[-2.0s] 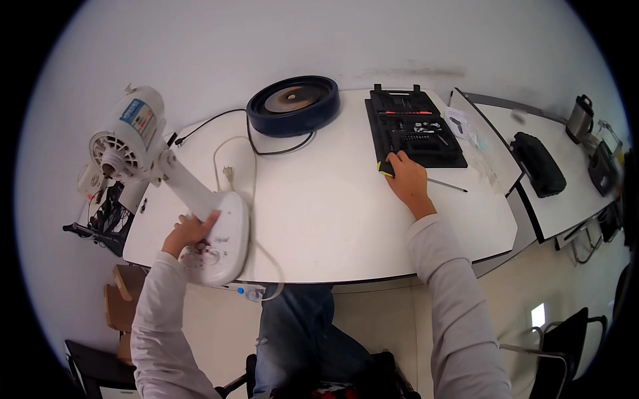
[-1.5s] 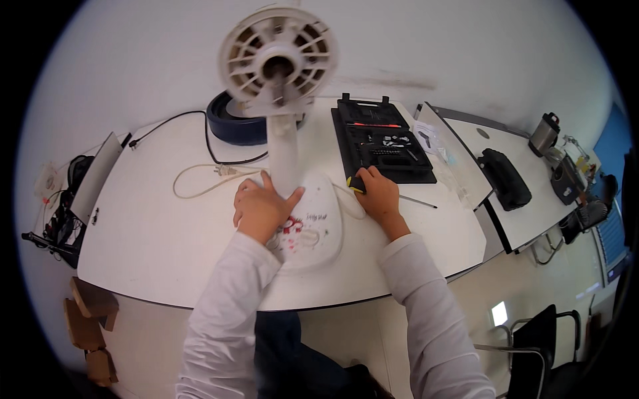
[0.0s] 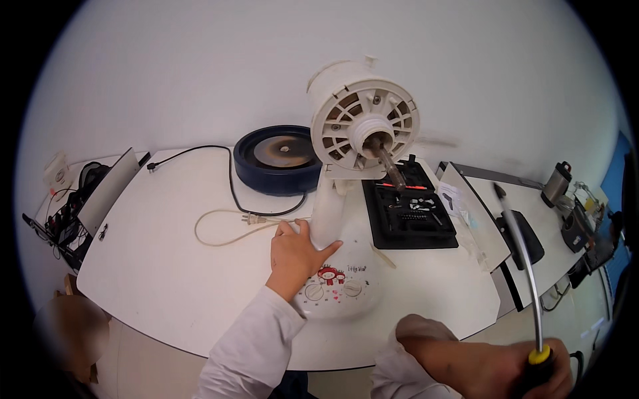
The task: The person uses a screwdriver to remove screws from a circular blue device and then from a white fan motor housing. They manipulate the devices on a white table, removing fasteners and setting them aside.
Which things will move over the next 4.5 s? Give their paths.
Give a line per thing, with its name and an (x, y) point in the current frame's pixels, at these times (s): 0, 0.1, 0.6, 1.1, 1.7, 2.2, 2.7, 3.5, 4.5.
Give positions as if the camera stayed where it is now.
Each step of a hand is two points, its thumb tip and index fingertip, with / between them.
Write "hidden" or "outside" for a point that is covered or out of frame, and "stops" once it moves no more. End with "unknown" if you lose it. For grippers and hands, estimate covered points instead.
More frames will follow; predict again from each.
black and yellow screwdriver: (539, 349) (533, 323) (494, 262) (476, 248) (504, 218) (512, 219) (521, 229) (512, 220) (524, 235)

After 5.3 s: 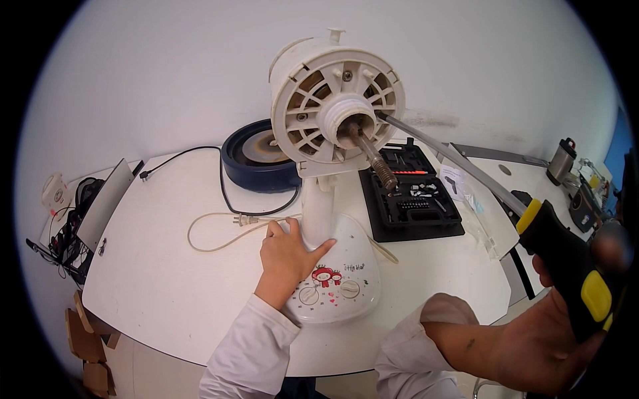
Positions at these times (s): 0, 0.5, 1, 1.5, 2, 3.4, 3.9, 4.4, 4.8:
black and yellow screwdriver: (530, 218) (525, 213) (515, 218) (511, 207) (505, 212) (500, 216) (514, 202) (509, 206) (505, 213)

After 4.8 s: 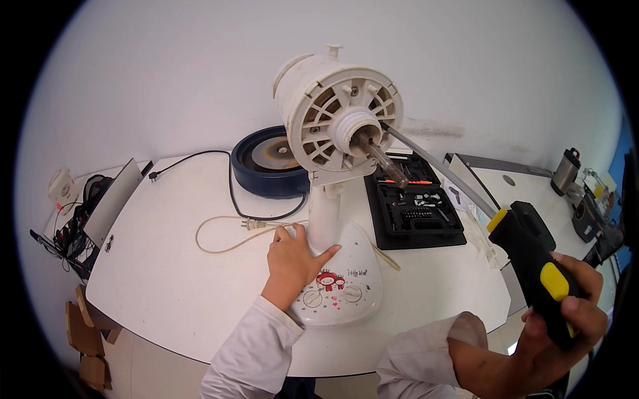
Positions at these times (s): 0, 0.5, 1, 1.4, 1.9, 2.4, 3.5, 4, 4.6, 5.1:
white desk fan without blades: (324, 199) (325, 200) (323, 200) (328, 199) (324, 199) (324, 200) (294, 194) (312, 194) (303, 193) (321, 203)
black and yellow screwdriver: (499, 222) (510, 212) (497, 224) (510, 218) (506, 217) (504, 217) (467, 206) (488, 215) (486, 208) (486, 228)
left hand: (336, 250)/(293, 228) (337, 250)/(294, 229) (335, 250)/(291, 229) (340, 249)/(296, 226) (337, 250)/(293, 227) (334, 251)/(290, 228) (317, 247)/(281, 223) (326, 246)/(291, 225) (325, 246)/(289, 221) (336, 250)/(293, 229)
right hand: (525, 320)/(569, 292) (560, 282)/(609, 229) (525, 327)/(578, 289) (562, 304)/(598, 246) (556, 304)/(595, 249) (539, 305)/(588, 255) (548, 309)/(576, 246) (461, 357)/(567, 289) (491, 302)/(541, 309) (519, 339)/(576, 336)

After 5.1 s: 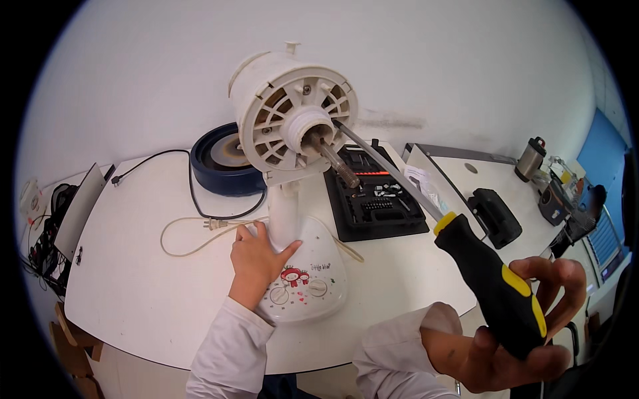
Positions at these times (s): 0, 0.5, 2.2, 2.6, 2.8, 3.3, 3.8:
white desk fan without blades: (283, 199) (286, 198) (269, 195) (286, 199) (281, 200) (288, 199) (287, 200)
black and yellow screwdriver: (447, 225) (464, 216) (458, 216) (449, 229) (427, 238) (476, 205) (466, 215)
right hand: (488, 331)/(547, 330) (505, 309)/(551, 285) (446, 331)/(536, 316) (462, 340)/(483, 366) (441, 344)/outside (534, 282)/(598, 246) (555, 281)/(584, 217)

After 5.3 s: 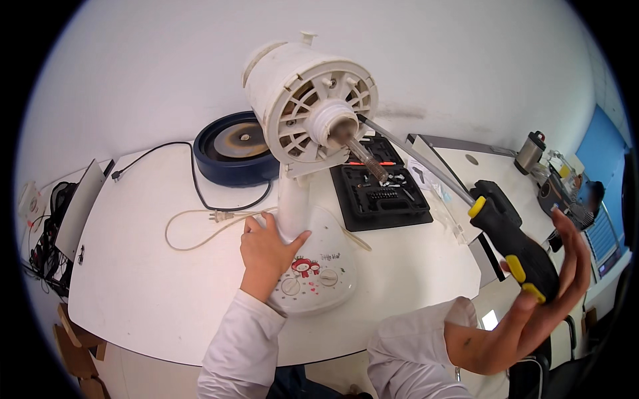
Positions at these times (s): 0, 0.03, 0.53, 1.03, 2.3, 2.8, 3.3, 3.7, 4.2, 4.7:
white desk fan without blades: (295, 190) (294, 190) (293, 192) (292, 192) hidden hidden hidden (284, 179) (302, 185) (295, 186)
right hand: (532, 283)/(570, 235) (546, 273)/(577, 217) (514, 277)/(549, 247) (544, 294)/(559, 237) unknown

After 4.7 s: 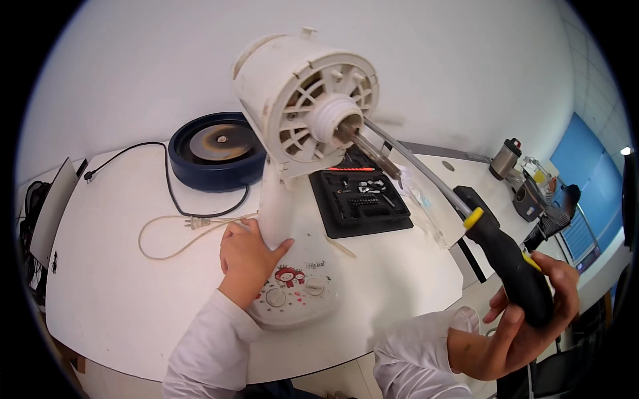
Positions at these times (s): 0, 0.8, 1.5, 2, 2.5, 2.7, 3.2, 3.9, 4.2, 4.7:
black and yellow screwdriver: (475, 219) (482, 218) (501, 206) (498, 208) (504, 206) (505, 202) (507, 203) (499, 216) (473, 213) (465, 220)
left hand: (291, 245)/(244, 219) outside outside outside outside outside outside outside outside outside
right hand: (522, 302)/(561, 260) (535, 302)/(557, 258) (560, 287)/(564, 235) (524, 290)/(571, 244) (539, 289)/(581, 253) (544, 289)/(574, 253) (554, 282)/(579, 237) (530, 301)/(586, 269) (497, 348)/(578, 282) (503, 312)/(548, 263)

